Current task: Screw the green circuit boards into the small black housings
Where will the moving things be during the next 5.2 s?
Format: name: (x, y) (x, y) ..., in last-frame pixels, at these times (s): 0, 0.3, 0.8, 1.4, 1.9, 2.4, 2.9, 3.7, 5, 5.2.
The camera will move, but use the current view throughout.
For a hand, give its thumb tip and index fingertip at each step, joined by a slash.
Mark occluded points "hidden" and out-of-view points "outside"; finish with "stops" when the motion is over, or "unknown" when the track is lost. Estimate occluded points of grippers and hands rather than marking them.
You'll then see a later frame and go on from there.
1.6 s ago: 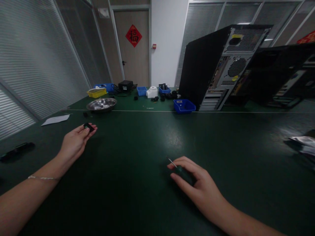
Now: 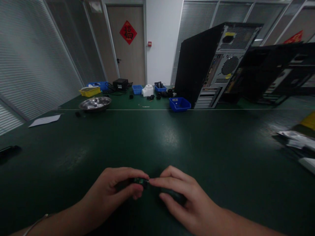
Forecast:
green-handled screwdriver: (170, 193) (168, 192) (168, 193) (166, 199) (170, 190) (170, 188) (170, 191) (170, 190) (175, 172) (169, 178)
small black housing: (141, 182) (141, 181) (141, 181) (139, 174) (142, 177) (143, 178) (144, 180) (144, 177) (142, 195) (143, 201)
small green circuit board: (140, 181) (141, 179) (141, 179) (138, 172) (140, 178) (142, 177) (143, 180) (143, 175) (155, 188) (155, 188)
left hand: (142, 187)/(150, 180) (142, 184)/(149, 180) (143, 186)/(150, 182) (143, 179)/(143, 165) (141, 186)/(149, 166) (141, 183)/(149, 174) (138, 185)/(150, 175) (140, 178)/(147, 172) (148, 207)/(152, 193) (152, 233)/(150, 198)
right hand: (164, 198)/(148, 183) (163, 198)/(147, 182) (162, 197)/(146, 183) (162, 208)/(145, 188) (165, 194)/(149, 178) (165, 190)/(149, 176) (164, 194)/(148, 180) (162, 190)/(147, 175) (170, 175)/(162, 159) (164, 185)/(155, 173)

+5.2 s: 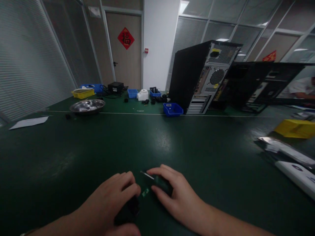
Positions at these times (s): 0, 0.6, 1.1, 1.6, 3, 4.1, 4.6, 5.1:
green-handled screwdriver: (160, 182) (158, 183) (165, 171) (166, 173) (172, 170) (164, 185) (163, 190) (159, 196)
small black housing: (133, 206) (133, 193) (132, 179) (133, 193) (148, 183) (151, 186) (150, 187) (117, 153)
small green circuit board: (145, 192) (150, 184) (154, 178) (151, 182) (158, 173) (153, 184) hidden hidden
left hand: outside/(140, 203) (130, 206)/(146, 184) (130, 186)/(141, 168) (130, 201)/(142, 184) (152, 198)/(154, 173) (159, 203)/(156, 180) (158, 205)/(154, 181) (158, 187)/(154, 176)
right hand: (155, 189)/(146, 177) (157, 189)/(152, 188) (153, 179)/(151, 176) (149, 193)/(147, 175) (155, 178)/(153, 169) (153, 191)/(148, 186) (155, 194)/(145, 181) (153, 198)/(143, 178)

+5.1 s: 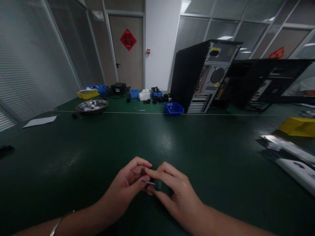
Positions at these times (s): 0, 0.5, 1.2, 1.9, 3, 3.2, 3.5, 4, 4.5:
green-handled screwdriver: (157, 185) (167, 177) (164, 173) (159, 179) stops
small black housing: (119, 148) (102, 130) (113, 136) (137, 166) (136, 170) (137, 169) (137, 168) (137, 170) (138, 160)
left hand: (156, 177)/(153, 168) (98, 130)/(103, 125) (112, 135)/(116, 131) (141, 171)/(146, 165) (141, 174)/(147, 170) (141, 172)/(146, 169) (141, 172)/(147, 169) (143, 174)/(147, 170) (139, 161)/(143, 154)
right hand: (152, 188)/(142, 169) (156, 181)/(150, 177) (153, 177)/(149, 169) (154, 179)/(143, 165) (153, 181)/(142, 167) (154, 179)/(142, 166) (153, 179)/(141, 166) (154, 181)/(142, 169) (153, 185)/(141, 172)

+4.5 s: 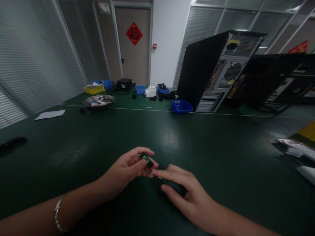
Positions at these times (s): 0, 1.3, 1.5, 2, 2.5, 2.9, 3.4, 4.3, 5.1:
green-handled screwdriver: (169, 184) (171, 181) (169, 182) (173, 175) (172, 175) (163, 212) (165, 203) (172, 183) (174, 180)
small black housing: (147, 161) (148, 168) (148, 168) (141, 170) (146, 194) (144, 196) (150, 182) (154, 189) (153, 180)
small green circuit board: (146, 159) (148, 167) (148, 167) (151, 192) (155, 223) hidden hidden hidden hidden
left hand: (148, 162)/(152, 154) (149, 167)/(154, 167) (149, 166)/(154, 165) (145, 166)/(148, 171) (153, 210)/(154, 196) (146, 225)/(146, 197) (154, 201)/(157, 178) (164, 216)/(161, 184) (160, 199)/(159, 176)
right hand: (164, 188)/(151, 173) (164, 182)/(152, 168) (164, 182)/(152, 168) (167, 175)/(156, 163) (166, 176)/(156, 164) outside/(155, 214) (166, 210)/(161, 203) (160, 188)/(157, 185) (163, 187)/(161, 163)

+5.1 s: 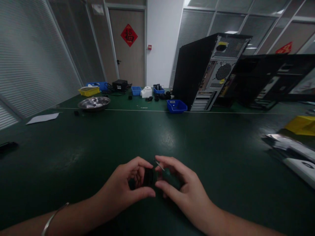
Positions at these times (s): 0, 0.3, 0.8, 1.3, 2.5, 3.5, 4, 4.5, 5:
green-handled screwdriver: (168, 176) (162, 184) (156, 196) (168, 179) (164, 172) (165, 178) stops
small black housing: (149, 178) (150, 183) (150, 178) (90, 118) (138, 164) (142, 168) (141, 169) (141, 169) (143, 167)
left hand: (155, 195)/(154, 174) (159, 202)/(156, 180) (159, 186)/(157, 182) (91, 120)/(96, 117) (144, 167)/(149, 163) (143, 171)/(148, 171) (142, 170)/(148, 171) (143, 171)/(149, 172) (144, 169)/(151, 168)
right hand: (158, 184)/(155, 160) (158, 192)/(155, 157) (163, 195)/(150, 165) (164, 183)/(155, 164) (161, 176)/(151, 162) (160, 180)/(148, 170) stops

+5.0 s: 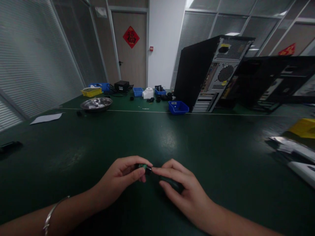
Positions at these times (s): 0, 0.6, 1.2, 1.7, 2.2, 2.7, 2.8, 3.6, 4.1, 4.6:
green-handled screwdriver: (167, 182) (168, 177) (168, 177) (168, 175) (168, 177) (167, 178) (168, 178) (171, 175) (171, 173) (166, 193)
small black housing: (145, 168) (141, 168) (141, 167) (145, 164) (145, 166) (145, 167) (146, 166) (139, 173) (142, 193) (142, 190)
small green circuit board: (144, 167) hidden hidden (143, 163) (145, 165) (145, 166) (145, 166) (152, 185) (157, 198) (157, 198)
left hand: (147, 171)/(153, 170) (144, 165)/(147, 162) (147, 176)/(146, 169) (145, 168)/(153, 160) (144, 169)/(149, 164) (145, 170)/(149, 165) (145, 169)/(149, 164) (145, 166)/(146, 173) (147, 187)/(155, 185) (144, 211)/(147, 187)
right hand: (162, 183)/(149, 170) (163, 180)/(152, 167) (163, 180)/(152, 168) (164, 177)/(153, 165) (163, 178)/(153, 165) (163, 180)/(152, 168) (163, 180)/(152, 168) (166, 177)/(155, 165) (166, 175)/(157, 162) (156, 208)/(164, 192)

